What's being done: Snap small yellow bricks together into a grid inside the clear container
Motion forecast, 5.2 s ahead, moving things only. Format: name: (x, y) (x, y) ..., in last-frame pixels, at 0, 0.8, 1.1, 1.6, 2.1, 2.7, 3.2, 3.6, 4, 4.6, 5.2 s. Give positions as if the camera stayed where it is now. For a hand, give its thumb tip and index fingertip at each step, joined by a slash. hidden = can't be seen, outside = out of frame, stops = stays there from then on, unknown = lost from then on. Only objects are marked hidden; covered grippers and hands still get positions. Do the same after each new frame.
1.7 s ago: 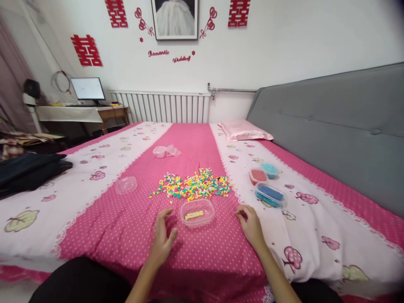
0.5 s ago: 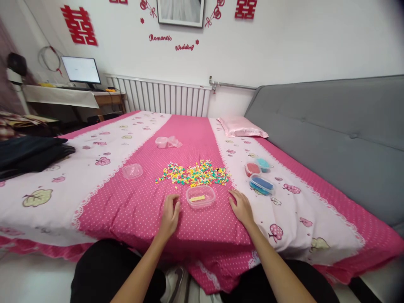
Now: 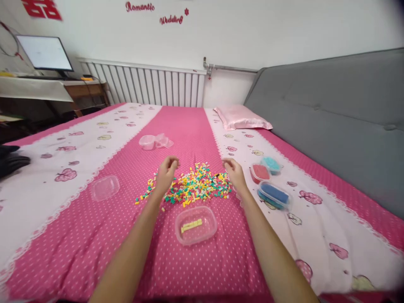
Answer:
small pale yellow brick: hidden hidden hidden (210, 177) (200, 210) (200, 214) (201, 215) (199, 214) (199, 213) (201, 213) hidden
left hand: (183, 164)/(181, 159) (191, 176)/(188, 179) (198, 206)/(191, 200) (196, 206)/(197, 205) (185, 193)/(187, 188) (191, 193)/(190, 189) (190, 193)/(186, 193) (189, 197)/(189, 195) (191, 209)/(189, 204) (192, 212)/(194, 205) (193, 210)/(197, 206)
right hand: (220, 164)/(221, 160) (200, 188)/(198, 186) (205, 183)/(203, 184) (212, 178)/(210, 178) (204, 208)/(203, 214) (207, 215)/(204, 217) (209, 215)/(205, 217) (208, 208)/(204, 212) (203, 209)/(203, 209) stops

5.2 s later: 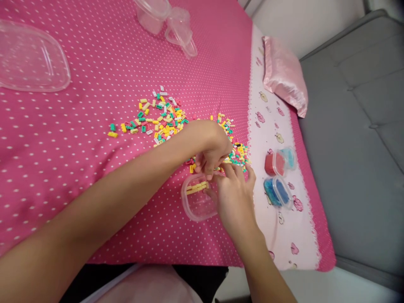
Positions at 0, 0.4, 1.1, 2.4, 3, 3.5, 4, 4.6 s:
clear plastic container with rows of yellow bricks: (201, 196) (201, 196) (202, 195) (221, 200) (219, 197) stops
left hand: (207, 184)/(212, 178) (206, 181)/(212, 177) (211, 182)/(211, 172) (213, 217)/(208, 194) (209, 219)/(203, 198) (208, 215)/(204, 197) (209, 217)/(208, 199) (207, 213)/(207, 199)
right hand: (211, 180)/(210, 179) (213, 180)/(210, 179) (209, 177)/(199, 179) (222, 207)/(225, 188) (220, 205)/(222, 187) (223, 206)/(224, 188) (232, 196)/(219, 188) (221, 194)/(217, 189)

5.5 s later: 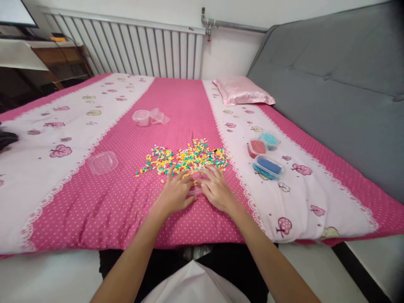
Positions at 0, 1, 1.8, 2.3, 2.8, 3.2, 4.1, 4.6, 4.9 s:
right hand: (202, 183)/(196, 184) (201, 184)/(198, 187) (202, 185)/(198, 188) (202, 185)/(197, 186) (202, 185)/(198, 188) (202, 185)/(198, 188) (202, 186)/(199, 189) (202, 186)/(198, 188) (202, 186)/(200, 191)

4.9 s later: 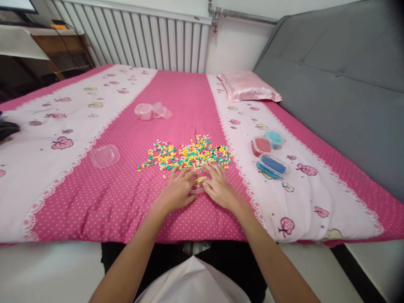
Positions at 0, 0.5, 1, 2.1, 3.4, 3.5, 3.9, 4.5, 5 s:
left hand: (200, 193)/(200, 185) (199, 192)/(199, 185) (199, 193)/(199, 186) (197, 197)/(195, 182) (199, 197)/(200, 178) (201, 199)/(202, 174) (202, 200)/(204, 176) (201, 200)/(203, 173) (199, 199)/(201, 174)
right hand: (204, 183)/(202, 188) (205, 182)/(202, 187) (204, 183)/(201, 186) (208, 180)/(207, 178) (208, 181)/(206, 176) (208, 181)/(206, 176) (207, 183)/(206, 178) (208, 181)/(206, 176) (208, 181)/(206, 174)

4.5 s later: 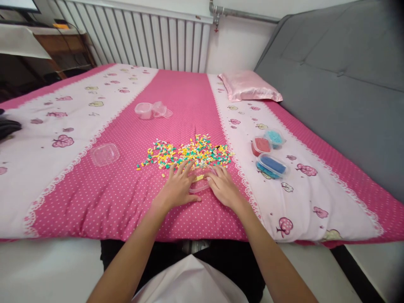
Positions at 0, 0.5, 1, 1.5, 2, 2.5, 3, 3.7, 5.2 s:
left hand: (199, 199)/(202, 173) (198, 198)/(199, 173) (198, 200)/(198, 173) (199, 199)/(200, 174) (198, 200)/(197, 179) (200, 200)/(195, 186) (201, 199)/(201, 183) stops

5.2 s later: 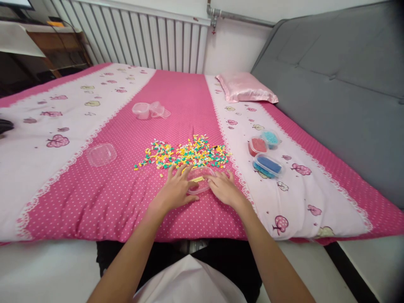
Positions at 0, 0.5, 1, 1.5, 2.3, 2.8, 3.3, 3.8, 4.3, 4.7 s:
left hand: (198, 198)/(198, 185) (193, 200)/(196, 173) (192, 196)/(196, 176) (189, 188)/(180, 166) (188, 193)/(184, 171) (194, 196)/(187, 173) stops
right hand: (205, 187)/(205, 177) (204, 186)/(205, 176) (203, 184)/(204, 176) (211, 174)/(209, 167) (201, 155)/(203, 150) (188, 180)/(190, 177) (186, 186)/(190, 182) stops

